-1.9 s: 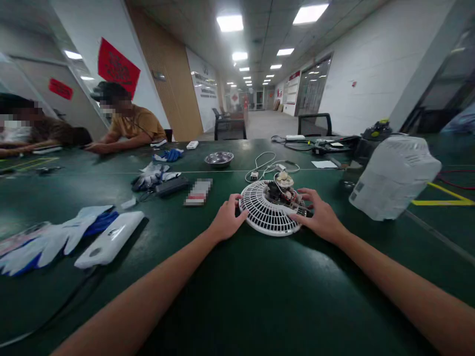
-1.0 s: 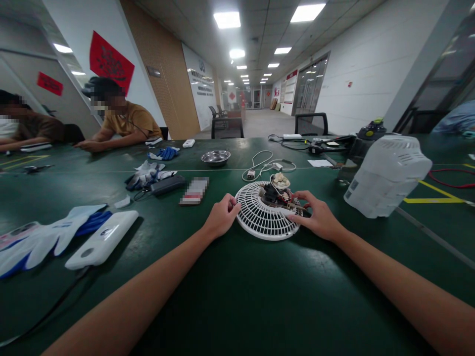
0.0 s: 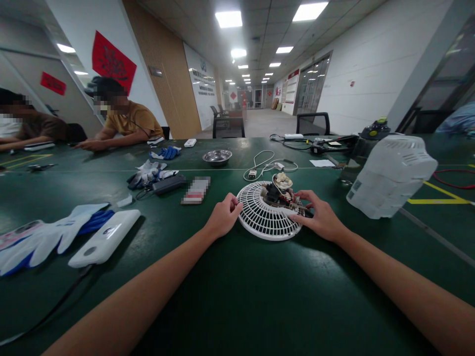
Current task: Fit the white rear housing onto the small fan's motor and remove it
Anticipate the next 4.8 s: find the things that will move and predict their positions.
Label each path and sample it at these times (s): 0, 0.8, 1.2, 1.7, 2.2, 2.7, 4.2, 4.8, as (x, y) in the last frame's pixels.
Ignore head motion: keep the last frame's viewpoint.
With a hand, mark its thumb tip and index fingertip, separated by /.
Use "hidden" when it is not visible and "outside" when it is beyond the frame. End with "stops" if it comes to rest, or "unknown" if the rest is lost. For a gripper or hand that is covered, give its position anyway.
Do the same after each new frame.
left hand: (243, 203)/(240, 205) (202, 198)/(181, 183) (203, 200)/(187, 183) (203, 197)/(186, 183) (202, 197)/(185, 184) (202, 197)/(185, 184) (244, 194)/(239, 192) (244, 197)/(237, 196)
right hand: (291, 214)/(294, 196) (290, 214)/(294, 196) (289, 214)/(293, 196) (289, 215)/(293, 196) (289, 215)/(293, 196) (289, 215)/(293, 196) (290, 217)/(293, 196) (383, 170)/(426, 150)

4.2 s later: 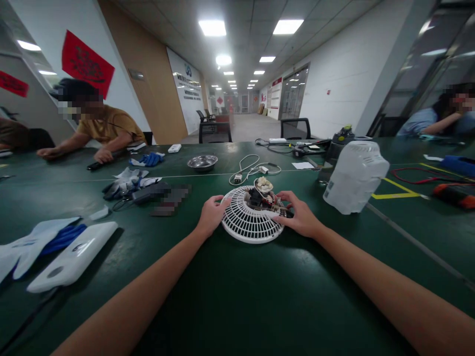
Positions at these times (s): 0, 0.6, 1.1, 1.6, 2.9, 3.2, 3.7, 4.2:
white vented rear housing: (365, 161) (363, 163) (366, 161) (327, 165) (293, 196) (293, 196) (296, 192) (297, 192)
white vented rear housing: hidden hidden hidden (367, 167) (351, 169) stops
right hand: (274, 217)/(276, 197) (351, 169)/(383, 151) (358, 171)/(391, 154) (324, 182)/(351, 165) (342, 186)/(363, 168) (296, 203)/(302, 182) (299, 202)/(304, 182) (257, 267)/(270, 270)

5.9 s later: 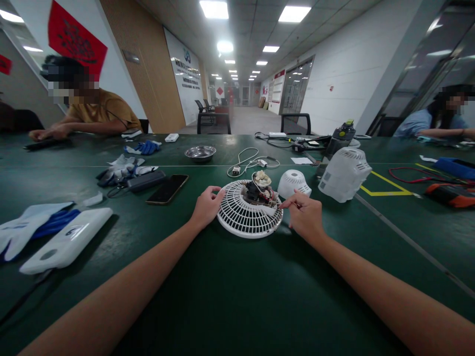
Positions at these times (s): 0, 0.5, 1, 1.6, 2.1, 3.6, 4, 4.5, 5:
white fan grille with motor: (250, 208) (249, 208) (256, 193) (252, 213) (250, 217) (245, 238) stops
white vented rear housing: (294, 185) (294, 185) (294, 185) (294, 185) (294, 186) (259, 204) (258, 206) stops
left hand: (225, 190)/(223, 189) (222, 189)/(223, 196) (209, 179)/(216, 187) (216, 181)/(235, 194) (231, 195)/(233, 195) (250, 227)/(249, 205) (248, 226)/(248, 203) (248, 229)/(250, 202) (249, 230)/(250, 202)
right hand: (290, 202)/(281, 208) (272, 207)/(277, 185) (281, 196)/(274, 186) (272, 213)/(279, 186) (292, 196)/(302, 175) (266, 225)/(268, 191) (266, 224)/(268, 191) (265, 227)/(265, 193) (262, 230)/(264, 192)

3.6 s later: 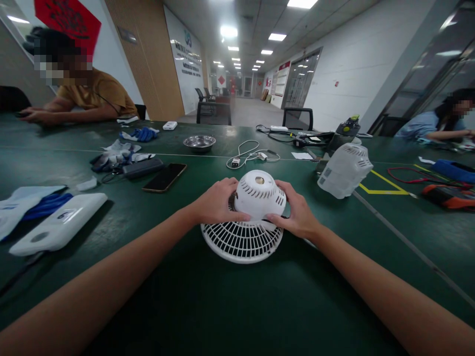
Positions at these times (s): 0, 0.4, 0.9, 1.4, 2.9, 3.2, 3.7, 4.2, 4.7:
white vented rear housing: (260, 195) (259, 196) (259, 196) (259, 198) (254, 203) (253, 202) (252, 207) (251, 206) (257, 198)
left hand: (248, 218)/(248, 196) (247, 217)/(248, 194) (247, 220)/(249, 193) (247, 221)/(250, 194) (247, 236)/(251, 179) (248, 242)/(251, 176) (246, 247)/(245, 179) (243, 249)/(242, 180) (248, 232)/(241, 179)
right hand: (265, 216)/(269, 182) (265, 215)/(269, 183) (264, 218)/(265, 184) (261, 221)/(264, 184) (262, 232)/(260, 186) (261, 234)/(259, 187) (259, 242)/(259, 188) (261, 239)/(262, 186) (253, 235)/(271, 178)

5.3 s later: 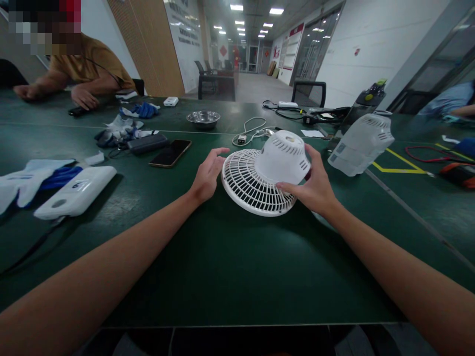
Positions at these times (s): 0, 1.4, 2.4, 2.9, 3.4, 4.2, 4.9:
white fan grille with motor: (257, 183) (268, 174) (256, 168) (257, 168) stops
white vented rear housing: (283, 160) hidden (320, 162) (326, 164) (352, 169) hidden hidden
white vented rear housing: (372, 133) (372, 133) (406, 105) (365, 120) (398, 126) (374, 134) (330, 148)
stack of white housings: (358, 147) (358, 147) (384, 123) (354, 137) (386, 143) (400, 137) (400, 137)
left hand: (223, 156)/(232, 150) (239, 167)/(239, 167) (233, 166)/(232, 165) stops

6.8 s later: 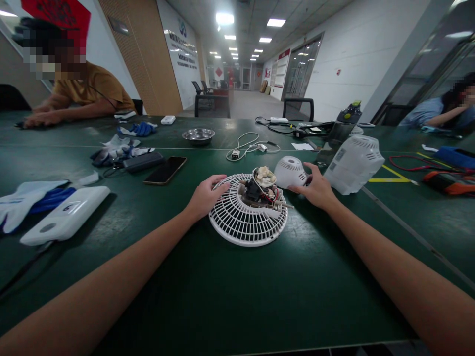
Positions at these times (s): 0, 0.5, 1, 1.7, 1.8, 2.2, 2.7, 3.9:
white fan grille with motor: (249, 208) (249, 208) (249, 208) (247, 222) (247, 222) (247, 223) (248, 221) (252, 216)
white vented rear housing: (290, 173) (265, 169) (261, 176) (260, 191) (260, 191) (261, 193) (261, 192) (252, 198)
left hand: (230, 183)/(229, 176) (228, 185)/(235, 178) (227, 185)/(236, 175) (243, 206)/(240, 190) (244, 210)/(240, 190) (245, 212)/(244, 188) (245, 209)/(243, 187) (251, 219)/(249, 168)
right hand: (291, 184)/(302, 164) (279, 188)/(285, 164) (268, 202)/(279, 163) (268, 211)/(271, 171) (267, 213)/(269, 171) (267, 213)/(267, 171) (264, 214)/(269, 172) (270, 219)/(264, 173)

